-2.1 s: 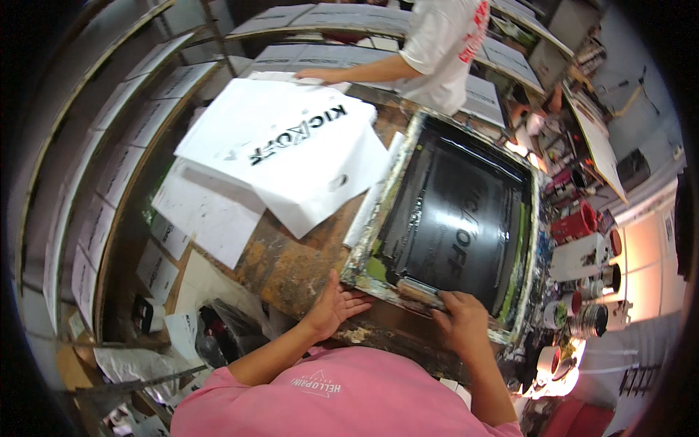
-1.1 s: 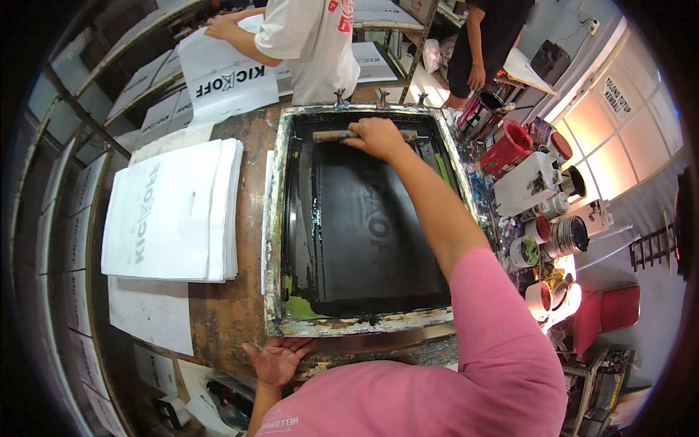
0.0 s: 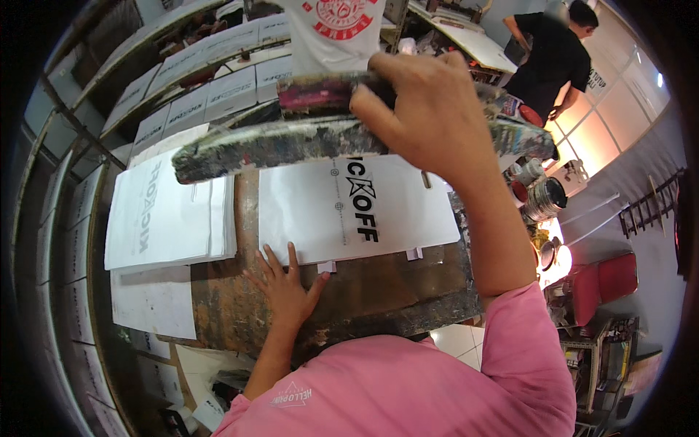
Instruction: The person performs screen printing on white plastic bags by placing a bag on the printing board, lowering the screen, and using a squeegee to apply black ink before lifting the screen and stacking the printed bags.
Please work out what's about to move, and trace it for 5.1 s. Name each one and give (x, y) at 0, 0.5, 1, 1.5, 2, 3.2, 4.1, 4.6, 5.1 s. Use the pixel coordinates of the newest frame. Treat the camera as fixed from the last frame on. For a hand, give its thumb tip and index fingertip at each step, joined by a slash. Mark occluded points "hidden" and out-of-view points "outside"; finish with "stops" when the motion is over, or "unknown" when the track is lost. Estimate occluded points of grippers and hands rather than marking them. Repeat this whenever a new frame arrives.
wooden squeegee: (382, 96) (365, 33) (368, 35) (370, 83) (379, 272) (373, 218) (360, 72) (360, 67) (359, 62)
ink-stained screen printing frame: (360, 126) (359, 66) (325, 84) (341, 119) (358, 191) (357, 192) (322, 128) (306, 80) (312, 106)
white KICKOFF plastic bag: (358, 208) (368, 176) (255, 220) (171, 199) (179, 199) (179, 199) hidden hidden hidden
white KICKOFF plastic bag: hidden hidden (342, 201) (342, 201) (342, 201) (342, 201) (342, 201) (326, 183) (202, 220)
left hand: (325, 275)/(287, 244) (309, 218)/(291, 200) (163, 250)/(147, 229) (222, 234)/(211, 192) (259, 297)/(292, 292) (243, 313)/(285, 297) (332, 272)/(291, 243) (241, 221)/(229, 203) (126, 243)/(120, 224)
right hand: (359, 92)/(391, 88) (375, 16)/(413, 41) (380, 37)/(392, 19) (384, 86)/(402, 31) (368, 290)/(368, 267) (358, 231)/(369, 216) (366, 77)/(384, 64) (377, 29)/(387, 24) (372, 56)/(394, 54)

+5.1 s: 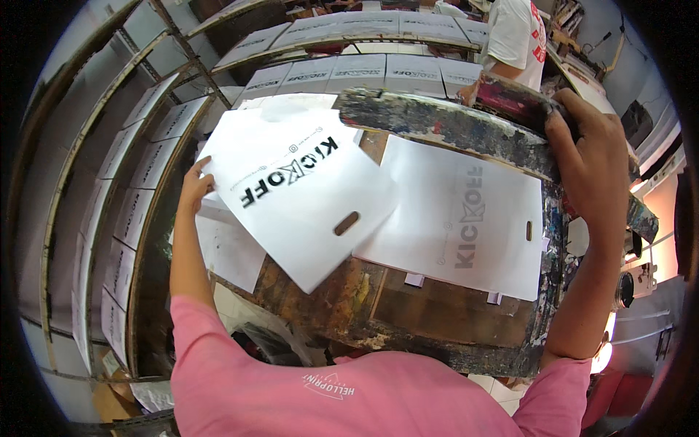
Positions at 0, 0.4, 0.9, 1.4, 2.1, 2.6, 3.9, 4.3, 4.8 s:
wooden squeegee: (535, 109) (501, 218) (455, 289) (471, 150) (464, 287) (530, 180) (533, 94) (533, 101) (470, 285)
ink-stained screen printing frame: (481, 131) (477, 202) (462, 217) (462, 216) (470, 218) (513, 201) (475, 118) (478, 122) (473, 213)
white KICKOFF plastic bag: (297, 186) (285, 175) (285, 175) (285, 175) (285, 175) (285, 175) hidden hidden hidden
white KICKOFF plastic bag: (453, 216) (453, 216) (453, 216) (453, 216) (453, 216) (453, 216) (346, 227) (288, 186) (285, 159)
left hand: (212, 180)/(211, 160) (321, 289)/(377, 232) (333, 288)/(367, 297) (314, 297)/(362, 294) (316, 288)/(366, 292) (415, 293)/(399, 238) (240, 190)/(232, 168) (215, 153)/(201, 128) (315, 269)/(362, 274)
right hand: (552, 113)/(563, 114) (503, 232)/(530, 174) (439, 302)/(446, 280) (459, 151)/(466, 146) (445, 294)/(459, 277) (517, 180)/(540, 180) (551, 98)/(563, 84) (540, 106)/(557, 88) (461, 297)/(468, 273)

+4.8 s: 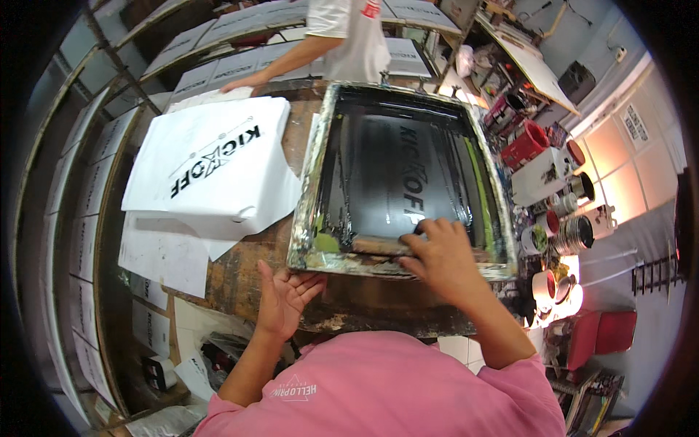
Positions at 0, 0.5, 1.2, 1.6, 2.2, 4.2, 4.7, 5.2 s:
wooden squeegee: (413, 249) (395, 190) (398, 138) (411, 259) (447, 94) (402, 270) (399, 124) (404, 161)
ink-stained screen printing frame: (402, 178) (396, 190) (400, 185) (408, 189) (432, 135) (400, 183) stops
left hand: (254, 262)/(303, 258) (273, 285)/(301, 282) (263, 291)/(302, 282) (256, 288)/(303, 275) (348, 263)/(319, 226) (277, 269)/(311, 272) (273, 290)/(306, 280) (269, 299)/(307, 279)
right hand: (407, 262)/(409, 237) (381, 202)/(384, 184) (381, 141)/(391, 134) (392, 273)/(403, 251) (439, 94)/(459, 83) (391, 283)/(393, 262) (386, 130)/(393, 122) (390, 168)/(399, 158)

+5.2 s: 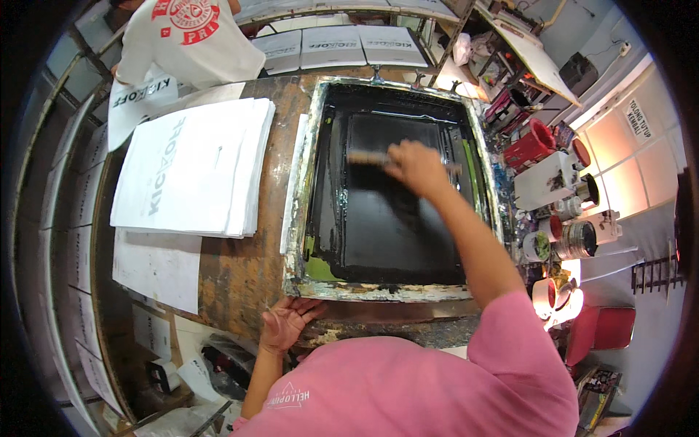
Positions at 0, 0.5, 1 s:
wooden squeegee: (402, 163) (427, 252) (477, 101)
ink-stained screen printing frame: (398, 188) (413, 197) (442, 149)
left hand: (260, 315)/(299, 293) (216, 311)/(275, 272) (346, 274)/(312, 235)
right hand: (387, 170)/(397, 158) (420, 263)/(437, 243) (477, 101)/(497, 85)

